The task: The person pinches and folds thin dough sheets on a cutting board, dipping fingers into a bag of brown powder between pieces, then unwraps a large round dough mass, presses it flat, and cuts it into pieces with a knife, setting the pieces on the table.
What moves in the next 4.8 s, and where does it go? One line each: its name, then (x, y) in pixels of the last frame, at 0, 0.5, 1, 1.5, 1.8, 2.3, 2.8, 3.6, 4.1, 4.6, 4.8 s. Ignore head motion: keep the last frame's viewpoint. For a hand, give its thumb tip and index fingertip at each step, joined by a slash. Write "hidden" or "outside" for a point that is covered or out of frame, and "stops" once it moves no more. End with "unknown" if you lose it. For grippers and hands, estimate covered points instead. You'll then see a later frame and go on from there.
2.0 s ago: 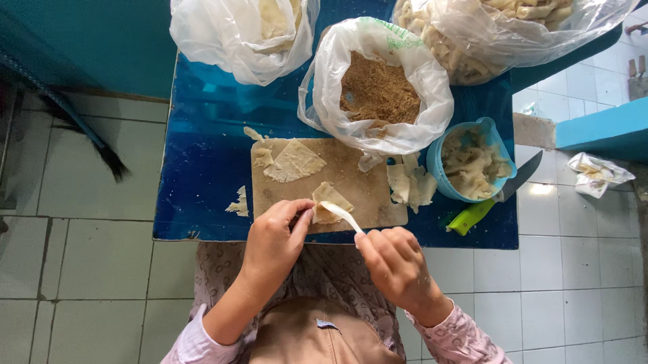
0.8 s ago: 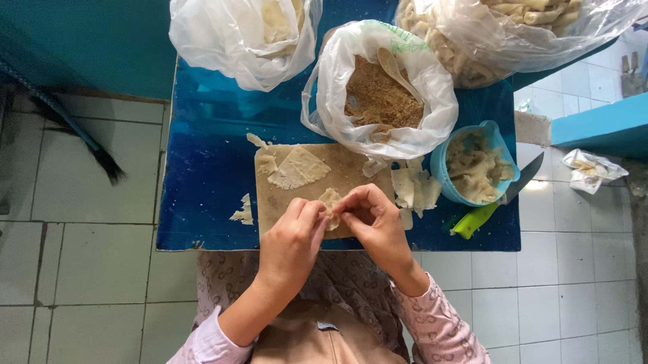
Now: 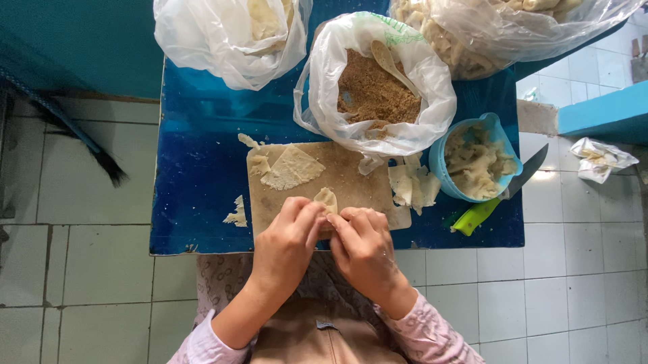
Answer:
thin dough wrapper: (326, 203) (324, 202) (325, 201) (325, 206) (324, 205) (323, 212) (317, 210) (320, 190) (396, 126) hidden hidden
left hand: (322, 220)/(320, 211) (322, 224)/(319, 216) (310, 228)/(316, 212) (315, 217)/(314, 214) (305, 231)/(313, 211) (304, 235)/(308, 199) (292, 226)/(304, 187) (224, 240)/(206, 210) (235, 200)/(212, 168) (241, 200)/(231, 177) (257, 204)/(254, 183)
right hand: (335, 233)/(331, 215) (336, 213)/(342, 213) (333, 212)/(333, 206) (334, 216)/(338, 212) (333, 220)/(332, 209) (340, 235)/(337, 202) (331, 234)/(323, 204) (323, 198)/(327, 189) (409, 149)/(415, 145) (383, 134)/(376, 134) (313, 199)/(297, 178)

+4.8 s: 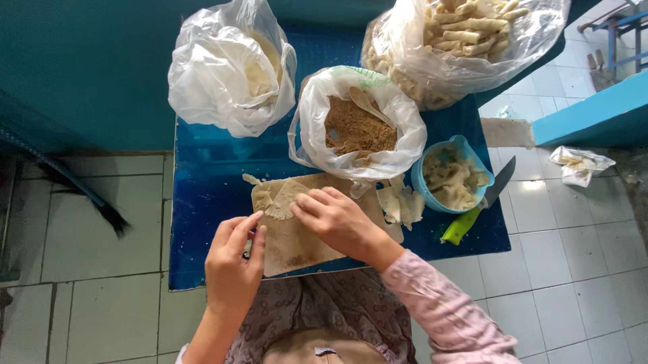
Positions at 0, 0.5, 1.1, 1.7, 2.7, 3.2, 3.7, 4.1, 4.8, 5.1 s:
thin dough wrapper: (286, 200) (311, 224) (303, 235) (303, 237) (303, 237) (303, 237) (303, 237) (303, 237) (311, 241) (303, 237)
torn dough scrap: hidden (406, 204) (411, 209) (406, 214) (339, 261) (263, 246) (308, 258) (303, 246) (293, 243) (291, 239)
left hand: (262, 231)/(258, 213) (294, 238)/(285, 226) (279, 242)/(281, 223) (332, 253)/(339, 236) (331, 254)/(335, 243) (251, 232)/(251, 222) (310, 259)/(290, 201) (298, 253)/(287, 219) (283, 238)/(281, 228) (274, 238)/(257, 223)
right hand: (311, 223)/(295, 205) (341, 245)/(325, 227) (412, 223)/(414, 218) (414, 219)/(410, 219) (353, 248)/(348, 239) (396, 193)/(399, 179) (311, 255)/(308, 235) (317, 240)/(315, 237) (429, 213)/(438, 198) (428, 201)/(429, 196)

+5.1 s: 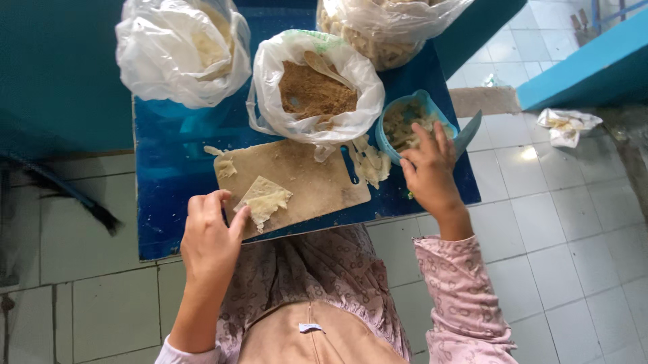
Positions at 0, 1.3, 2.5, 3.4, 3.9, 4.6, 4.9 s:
fan-shaped dough piece: hidden hidden (357, 151) (326, 86) (310, 50) (194, 130) (194, 130)
left hand: (245, 209)/(225, 195) (255, 204)/(244, 209) (255, 209)/(245, 211) (257, 215)/(250, 215) stops
right hand: (400, 163)/(401, 159) (306, 180)/(260, 166) (370, 145)/(373, 142) (315, 60)/(317, 60) (324, 47)/(319, 32) (350, 87)/(351, 86) (346, 85)/(348, 85)

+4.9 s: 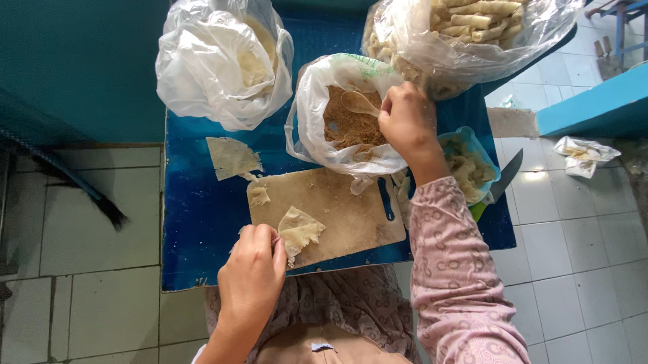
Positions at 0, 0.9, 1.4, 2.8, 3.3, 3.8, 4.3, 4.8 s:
small white plastic spoon: (362, 105) (356, 120) (362, 121) (325, 202) (309, 230) (351, 122) (352, 128) (352, 128)
thin dough wrapper: (300, 231) (299, 227) (299, 227) (298, 224) (300, 221) (301, 219) (298, 219) (294, 215)
left hand: (282, 241)/(272, 242) (282, 240)/(273, 237) (282, 238)/(274, 236) (280, 236)/(273, 236) (282, 231)/(278, 230) (291, 231)/(290, 229) stops
right hand: (383, 110)/(385, 110) (377, 114)/(378, 116) (384, 117)/(384, 118) (351, 202)/(348, 200) (332, 260)/(322, 245) (366, 166)/(361, 146) (314, 217)/(318, 213) (305, 228)/(306, 222)

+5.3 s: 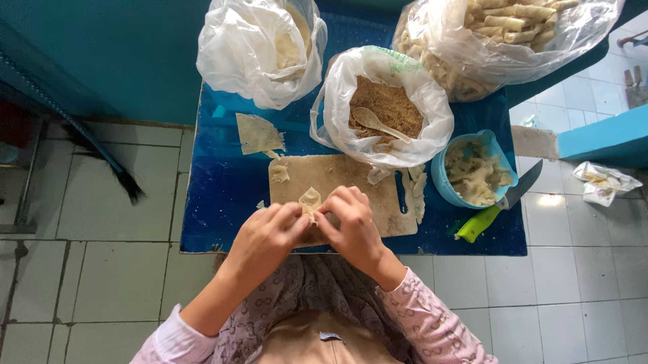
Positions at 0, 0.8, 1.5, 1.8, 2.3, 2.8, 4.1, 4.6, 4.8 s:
thin dough wrapper: (311, 203) (311, 203) (314, 208) (313, 209) (313, 220) (318, 212) hidden hidden hidden
plain white plastic bag: (260, 52) (260, 52) (260, 52) (260, 52) (260, 52) (260, 52) (260, 52) (251, 36) (251, 36)
round stack of dough sheets: (290, 48) (290, 48) (290, 48) (290, 48) (290, 48) (290, 48) (290, 48) (290, 48) (273, 51)
left hand: (299, 233)/(306, 215) (305, 216)/(301, 212) (305, 220)/(302, 216) (301, 223)/(305, 219) (299, 239)/(299, 232) (296, 233)/(305, 192) (279, 133)/(250, 87) (179, 48)/(179, 37) (185, 43)/(193, 39)
right hand: (318, 216)/(322, 215) (319, 215)/(323, 212) (320, 218)/(324, 217) (326, 226)/(317, 217) (323, 240)/(319, 219) (341, 220)/(337, 183) (377, 49)/(370, 32) (257, 58)/(259, 33) (247, 80)/(254, 38)

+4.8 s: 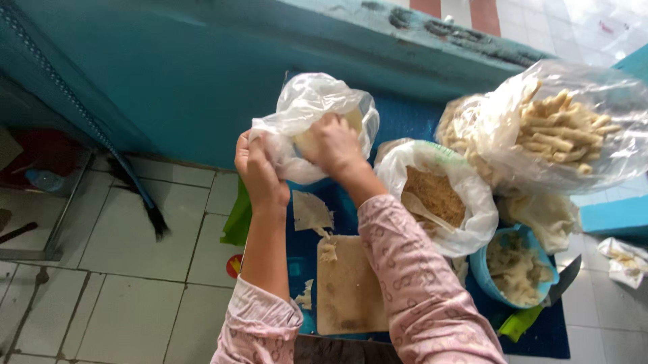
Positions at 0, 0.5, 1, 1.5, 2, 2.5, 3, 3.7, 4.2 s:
plain white plastic bag: (314, 125) (319, 131) (324, 134) (329, 136) (322, 136) (324, 134) (334, 123) (335, 142) (337, 128)
round stack of dough sheets: (326, 131) (335, 133) (340, 134) (347, 126) (340, 122) (335, 121) (420, 79) (420, 111) (355, 115)
left hand: (256, 127)/(262, 123) (270, 127)/(287, 119) (274, 138)/(284, 125) (307, 138)/(317, 133) (287, 133)/(303, 119) (302, 130)/(309, 122) (296, 128)/(300, 119) (314, 145)/(292, 107) (292, 122)/(294, 112)
right hand: (300, 155)/(311, 120) (346, 116)/(342, 103) (336, 167)/(322, 129) (335, 148)/(335, 118) (321, 146)/(332, 112) (331, 144)/(327, 109) (442, 72)/(431, 67) (448, 109)/(439, 96) (353, 128)/(358, 103)

